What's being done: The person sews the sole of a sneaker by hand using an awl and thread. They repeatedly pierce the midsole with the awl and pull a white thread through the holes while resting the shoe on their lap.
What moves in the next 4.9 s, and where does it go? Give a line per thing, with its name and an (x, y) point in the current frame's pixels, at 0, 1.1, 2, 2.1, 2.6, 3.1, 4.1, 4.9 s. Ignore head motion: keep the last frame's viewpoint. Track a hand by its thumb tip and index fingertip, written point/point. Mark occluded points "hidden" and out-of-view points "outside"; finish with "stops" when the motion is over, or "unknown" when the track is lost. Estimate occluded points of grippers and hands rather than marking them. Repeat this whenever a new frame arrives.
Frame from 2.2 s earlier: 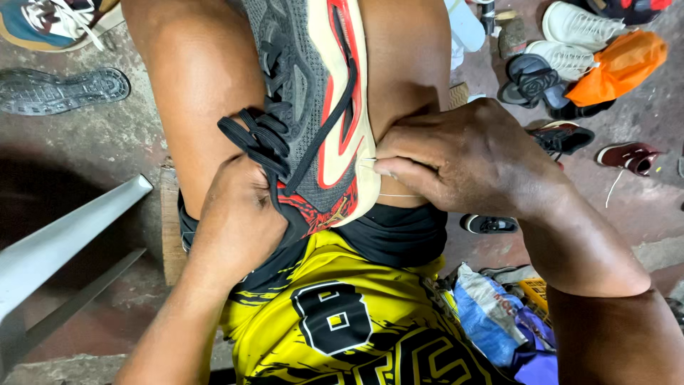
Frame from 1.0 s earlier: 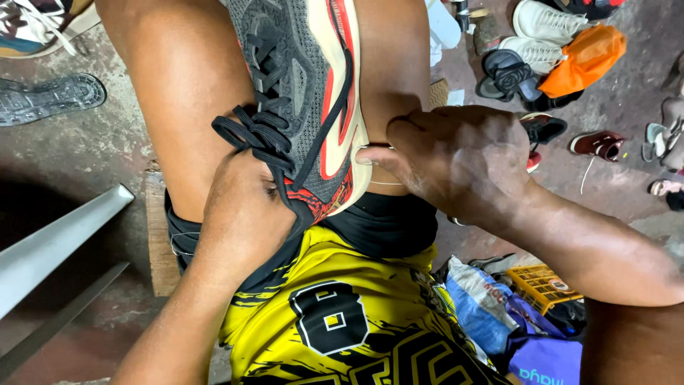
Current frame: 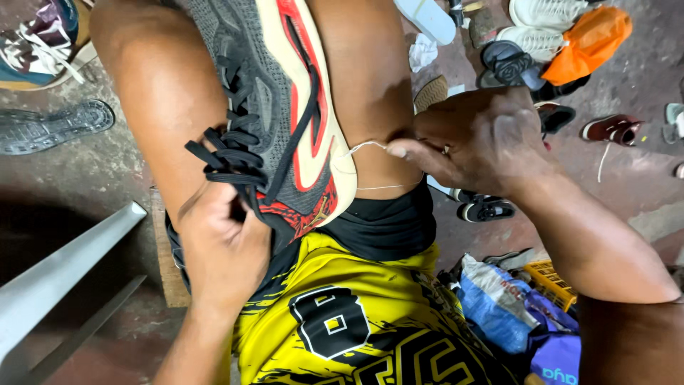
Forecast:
gray, red and cream sneaker: (278, 112) (301, 67) (306, 82) (306, 82) (306, 82) (306, 82) (299, 93) (300, 93)
sewing awl: (411, 149) (428, 196) (421, 144) (417, 143) (407, 190) (420, 201) hidden (403, 169)
white thread: (366, 144) (419, 146) (386, 136) (380, 132) (339, 153) (323, 158) (384, 127) (394, 130)
left hand: (267, 188)/(261, 185) (370, 157)/(359, 150) (337, 150)/(332, 147) (330, 141)/(329, 137) (292, 163)/(296, 110) (265, 150)/(268, 108) (379, 214)/(363, 105) (297, 207)/(305, 179)
right hand: (399, 150)/(437, 144) (405, 223)/(408, 209) (375, 139)/(379, 139) (375, 138)/(380, 137) (365, 191)/(372, 168) (384, 202)/(376, 165) (412, 106)/(417, 110) (399, 181)/(393, 125)

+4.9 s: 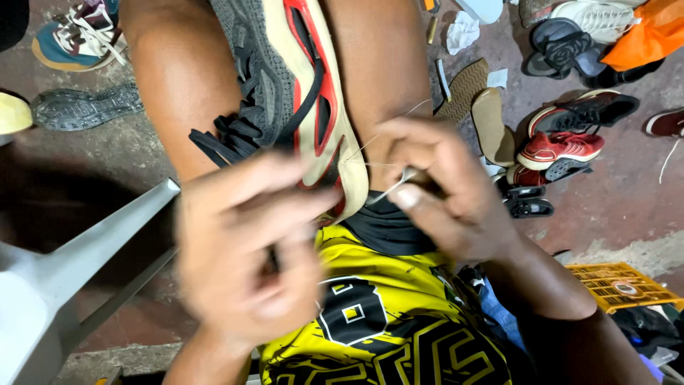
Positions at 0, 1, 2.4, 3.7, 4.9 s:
gray, red and cream sneaker: (291, 102) (272, 122) (295, 138) (286, 121) (286, 115)
sewing awl: (402, 178) (364, 171) (396, 157) (394, 163) (417, 189)
white thread: (374, 150) (207, 211) (168, 218) (168, 218) (373, 136)
left hand: (287, 213)/(291, 190) (154, 213)/(141, 254) (184, 268)/(179, 273) (303, 193)/(299, 193) (309, 185)/(305, 176)
right hand: (398, 189)/(394, 132) (316, 204)/(343, 137) (367, 173)/(381, 120) (359, 193)/(373, 128) (374, 208)/(380, 123)

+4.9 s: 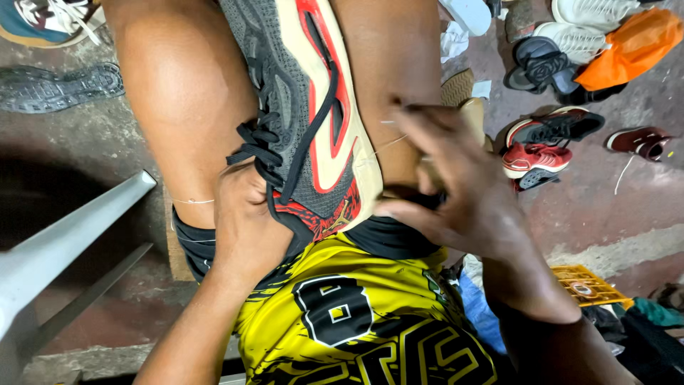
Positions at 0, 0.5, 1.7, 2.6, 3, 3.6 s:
sewing awl: (423, 197) (471, 138) hidden (383, 182) (374, 179) (365, 172)
white thread: (390, 143) (409, 147) (394, 158) (407, 142) stops
left hand: (312, 188)/(308, 178) (318, 202)/(307, 168) (298, 227)/(309, 174) (325, 215)/(322, 188) (327, 213)/(316, 180) (333, 210)/(320, 179)
right hand: (377, 214)/(389, 129) (442, 143)/(442, 159) (490, 103)/(457, 123) (410, 204)/(384, 171) (413, 207)/(381, 173) (421, 210)/(377, 167)

